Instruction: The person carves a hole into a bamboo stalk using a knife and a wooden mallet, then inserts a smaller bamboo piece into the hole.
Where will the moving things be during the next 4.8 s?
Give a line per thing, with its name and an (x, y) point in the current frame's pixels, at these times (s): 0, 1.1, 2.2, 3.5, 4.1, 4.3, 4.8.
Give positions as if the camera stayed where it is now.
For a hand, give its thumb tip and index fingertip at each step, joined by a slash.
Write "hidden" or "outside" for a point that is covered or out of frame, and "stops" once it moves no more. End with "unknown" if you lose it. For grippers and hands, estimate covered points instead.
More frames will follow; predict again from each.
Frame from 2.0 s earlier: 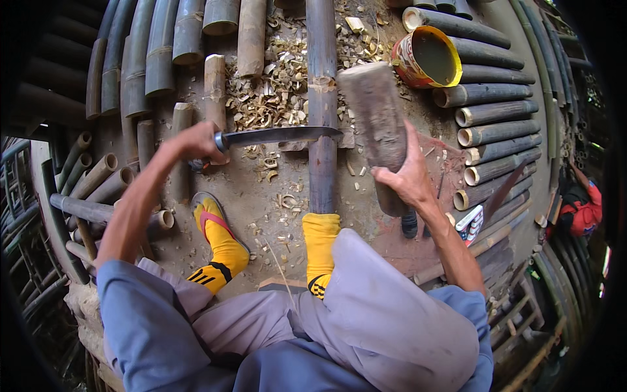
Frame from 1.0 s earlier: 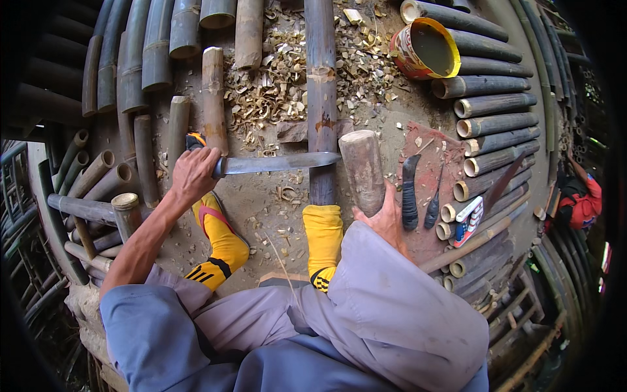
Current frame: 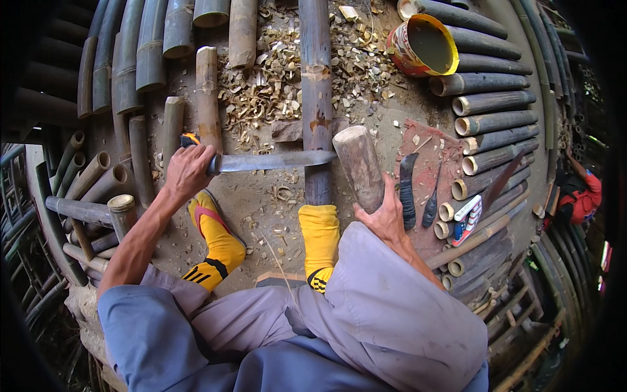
long machete knife: (261, 162) (261, 153) (262, 155) (261, 118) (258, 120) (256, 123) (255, 128)
wooden log mallet: (362, 172) (331, 171) (336, 178) (358, 110) (345, 98) (435, 49) (377, 162)
left hand: (209, 165)/(210, 156) (206, 153)/(211, 143) (210, 166)/(214, 148) (207, 133)/(206, 127) (211, 134)/(208, 128) (210, 135)/(207, 128) (217, 104)/(199, 93)
right hand: (358, 206)/(384, 170) (356, 194)/(343, 165) (364, 198)/(362, 153) (367, 158)/(379, 96) (363, 131)/(357, 63) (373, 86)/(413, 15) (369, 190)/(396, 147)

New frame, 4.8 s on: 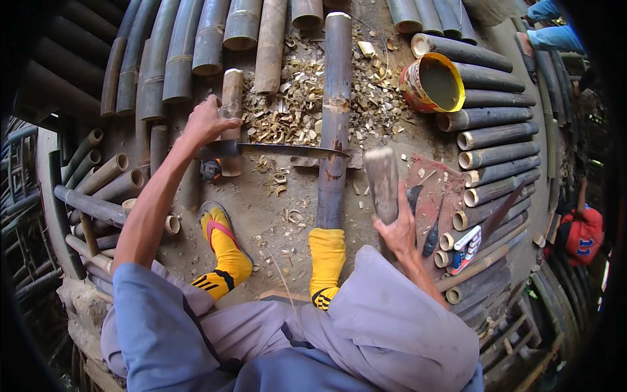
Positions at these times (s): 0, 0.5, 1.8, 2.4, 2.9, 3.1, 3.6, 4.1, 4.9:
long machete knife: (272, 149) (272, 149) (282, 192) (283, 173) (279, 177) (278, 177) (280, 174) (278, 172) (287, 110)
wooden log mallet: (384, 192) (375, 219) (383, 220) (389, 211) (381, 212) (366, 216) (340, 218) (323, 253) (406, 172)
short brown bamboo piece: (231, 116) (213, 62) (233, 62) stops
left hand: (240, 125)/(223, 112) (222, 75)/(211, 61) (238, 188)/(239, 175) (236, 170)/(237, 160) (230, 171)/(233, 162) (227, 174)/(230, 162) (223, 169)/(230, 156) (224, 168)/(232, 155) (240, 144)/(241, 130)
right hand: (375, 219)/(402, 179) (367, 246)/(394, 212) (377, 245)/(401, 209) (376, 237)/(406, 204) (371, 240)/(399, 205) (365, 246)/(386, 211) (362, 229)/(347, 204) (352, 245)/(337, 236) (395, 191)/(428, 148)

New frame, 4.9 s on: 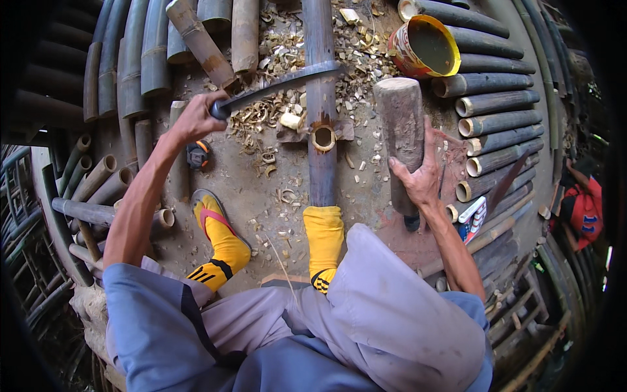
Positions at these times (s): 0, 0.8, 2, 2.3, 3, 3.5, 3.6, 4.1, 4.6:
long machete knife: (269, 86) (267, 129) (268, 147) (267, 76) (490, 106) stops
wooden log mallet: (403, 142) (376, 158) (344, 189) (376, 178) (375, 189) stops
bamboo scrap with long thin strip: (284, 271) (284, 271) (284, 271) (284, 271) (284, 271) (284, 271) (284, 271) (271, 201) (257, 73)
left hand: (223, 127)/(225, 112) (220, 142)/(224, 130) (217, 146)/(223, 138) (271, 143)/(267, 135) (290, 126)/(294, 108) (272, 221)/(277, 220) (268, 259)/(272, 258) (225, 222)/(228, 213) (260, 102)/(262, 91)
right hand: (391, 163)/(425, 116) (376, 181)/(393, 126) (352, 207)/(365, 169) (358, 204)/(393, 168) (478, 130)/(489, 132) (446, 135)/(456, 118) (389, 144)/(389, 124) (363, 69)/(368, 69) (352, 27)/(353, 25)

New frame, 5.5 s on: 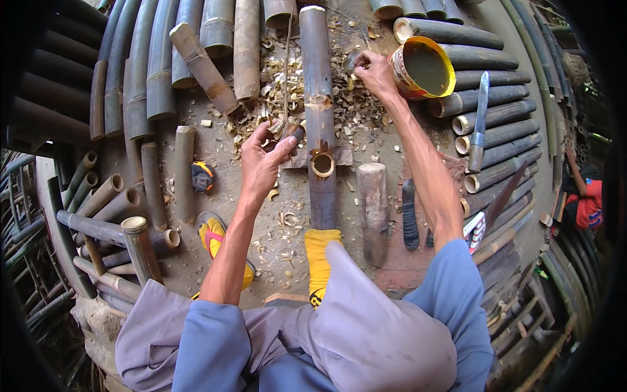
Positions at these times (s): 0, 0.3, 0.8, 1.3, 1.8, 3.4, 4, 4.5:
short brown bamboo piece: (205, 70) (205, 70) (205, 70) (205, 70) (210, 65) (239, 160) (232, 152) (232, 152)
bamboo scrap with long thin strip: (291, 127) (301, 120) (313, 118) (357, 125) hidden hidden hidden hidden
pale bamboo scrap with thin strip: (354, 62) (355, 69) (370, 75) (374, 133) hidden hidden hidden hidden
left hand: (294, 137)/(285, 122) (303, 127)/(294, 115) (314, 127)/(306, 113) (360, 150)/(352, 118) (256, 100)/(228, 93) (261, 156)/(244, 144) (290, 164)/(277, 155) (334, 184)/(317, 177)
right hand: (360, 67)/(355, 62) (364, 74)/(364, 71) (361, 79)/(361, 70) (362, 127)/(356, 120) unknown

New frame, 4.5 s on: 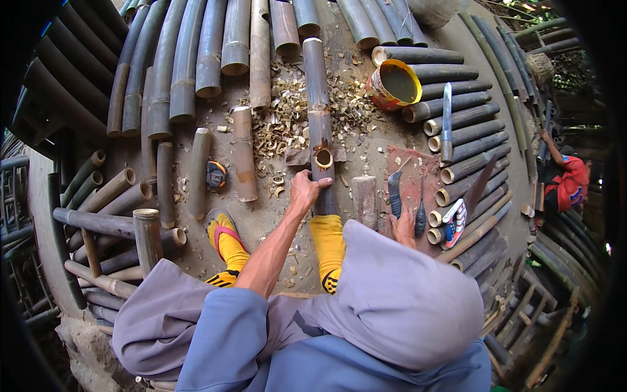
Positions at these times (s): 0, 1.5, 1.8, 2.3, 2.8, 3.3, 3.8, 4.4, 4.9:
curved carving knife with black wrapped handle: (395, 196) (353, 190) (354, 188) (354, 186) (355, 139) (336, 196) (364, 142) (364, 148) (340, 186)
left hand: (330, 181)/(315, 178) (347, 169)/(360, 174) (345, 167)/(357, 171) (347, 168)/(352, 178) (325, 157)/(338, 148) (333, 177)/(337, 190) (329, 155)/(342, 150) (333, 155)/(346, 151) (325, 214)/(318, 195)
right hand: (392, 217)/(404, 203) (372, 195)/(350, 175) (376, 187)/(352, 173) (356, 195)/(349, 171) (345, 154)/(349, 152) (336, 201)/(333, 184) (345, 154)/(341, 149) (350, 166)/(347, 157) (337, 192)/(327, 178)

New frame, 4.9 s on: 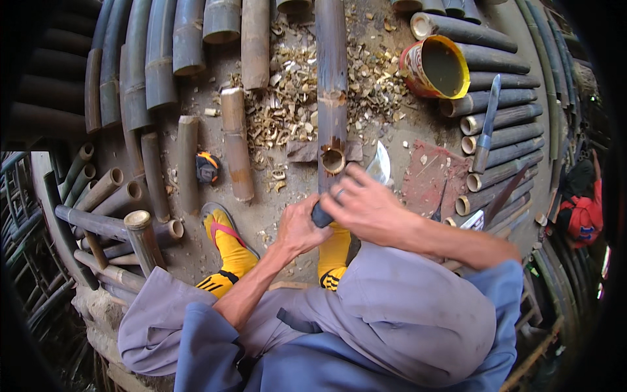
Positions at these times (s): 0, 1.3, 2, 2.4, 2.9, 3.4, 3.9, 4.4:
curved carving knife with black wrapped handle: (348, 191) (273, 183) (272, 187) (290, 153) (281, 145) (323, 224) (289, 213) (276, 195)
left hand: (326, 225)/(321, 199) (248, 186)/(253, 174) (260, 205)/(258, 188) (266, 150)/(274, 143) (256, 135)/(268, 123) (324, 248)/(311, 229) (285, 232)/(280, 214) (267, 207)/(262, 195)
right hand: (342, 213)/(331, 195) (283, 193)/(272, 164) (287, 190)/(271, 178) (301, 166)/(290, 144) (284, 153)/(285, 129) (330, 222)/(315, 223) (303, 211)/(290, 206) (289, 188)/(278, 185)

